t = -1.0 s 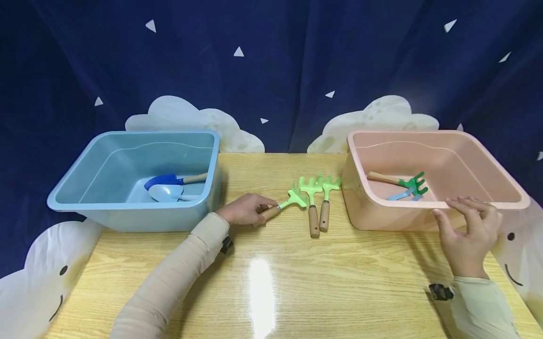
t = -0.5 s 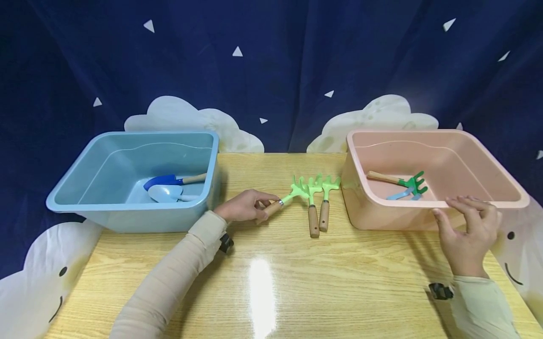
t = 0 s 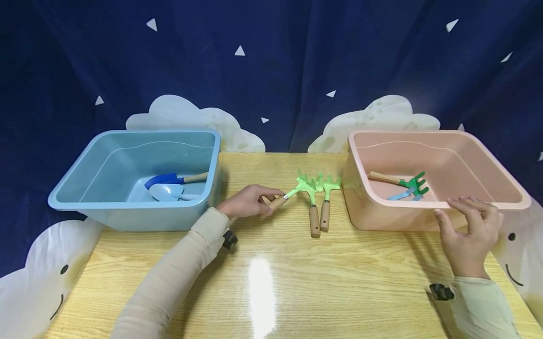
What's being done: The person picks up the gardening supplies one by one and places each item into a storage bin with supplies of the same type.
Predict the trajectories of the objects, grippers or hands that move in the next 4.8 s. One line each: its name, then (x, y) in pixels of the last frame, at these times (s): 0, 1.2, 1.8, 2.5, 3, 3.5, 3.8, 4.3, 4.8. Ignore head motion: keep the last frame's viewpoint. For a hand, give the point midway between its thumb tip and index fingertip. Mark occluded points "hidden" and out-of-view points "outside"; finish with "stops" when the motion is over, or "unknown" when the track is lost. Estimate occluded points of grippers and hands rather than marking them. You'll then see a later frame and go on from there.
light green toy rake with wooden handle: (290, 194) (309, 167) (312, 164) (343, 146) (360, 147) (389, 143) (406, 154) (428, 156) (429, 157)
left hand: (281, 202) (298, 177) (300, 172) (327, 156) (342, 156) (368, 152) (386, 162) (403, 160) (406, 160)

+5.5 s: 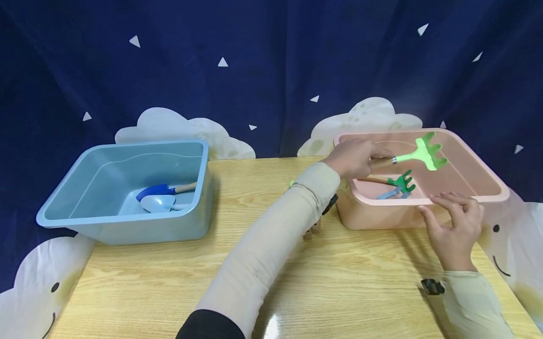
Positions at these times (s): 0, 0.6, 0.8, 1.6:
light green toy rake with wooden handle: (402, 158) (402, 158) (375, 193) (375, 193)
left hand: (381, 160) (381, 158) (374, 154) (322, 152)

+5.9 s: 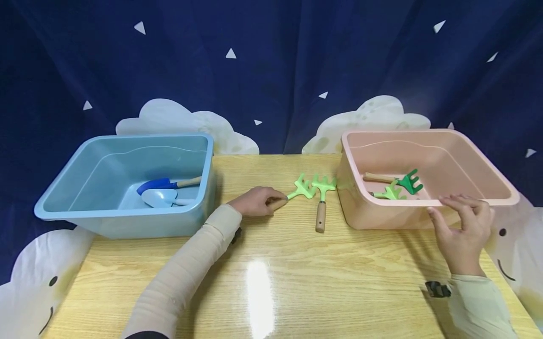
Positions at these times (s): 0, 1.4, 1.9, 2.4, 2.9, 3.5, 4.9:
light green toy rake with wooden handle: (290, 196) (291, 198) (293, 199) (294, 200) (293, 201) (289, 191) (302, 169)
left hand: (283, 205) (283, 206) (284, 207) (283, 207) (282, 208) (279, 199) (289, 180)

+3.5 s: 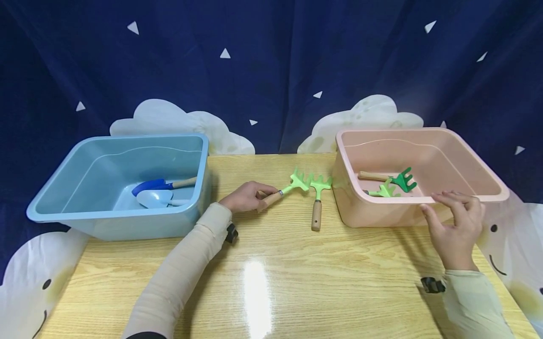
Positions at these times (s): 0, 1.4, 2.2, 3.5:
light green toy rake with wooden handle: (285, 190) (297, 168) (313, 146) (357, 137)
left hand: (275, 199) (284, 179) (299, 156) (342, 146)

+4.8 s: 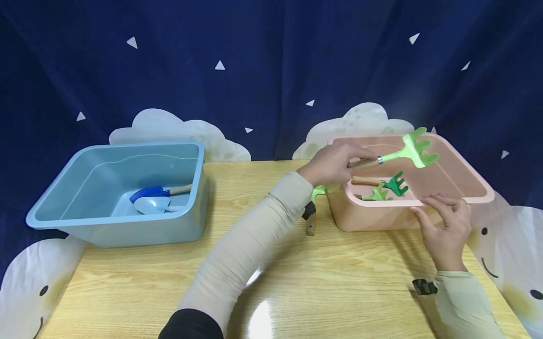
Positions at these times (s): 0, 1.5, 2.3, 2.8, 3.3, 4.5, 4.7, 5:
light green toy rake with wooden handle: (388, 158) (399, 156) (384, 196) stops
light green toy rake with wooden handle: (312, 204) (312, 204) (312, 204) (312, 204) (312, 204) (303, 198) stops
left hand: (366, 164) (378, 159) (361, 155) (326, 151) (320, 172) (298, 206) stops

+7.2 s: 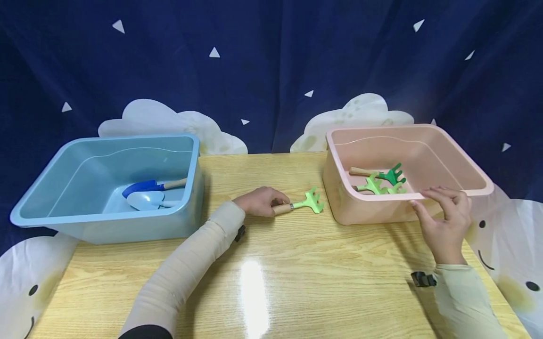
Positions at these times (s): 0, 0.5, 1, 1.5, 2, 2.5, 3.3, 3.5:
light green toy rake with wooden handle: (295, 206) (295, 207) (295, 208) (295, 206) (290, 194) (286, 178) (288, 152) (286, 149)
left hand: (285, 210) (285, 212) (287, 213) (286, 210) (280, 199) (277, 186) (276, 162) (275, 158)

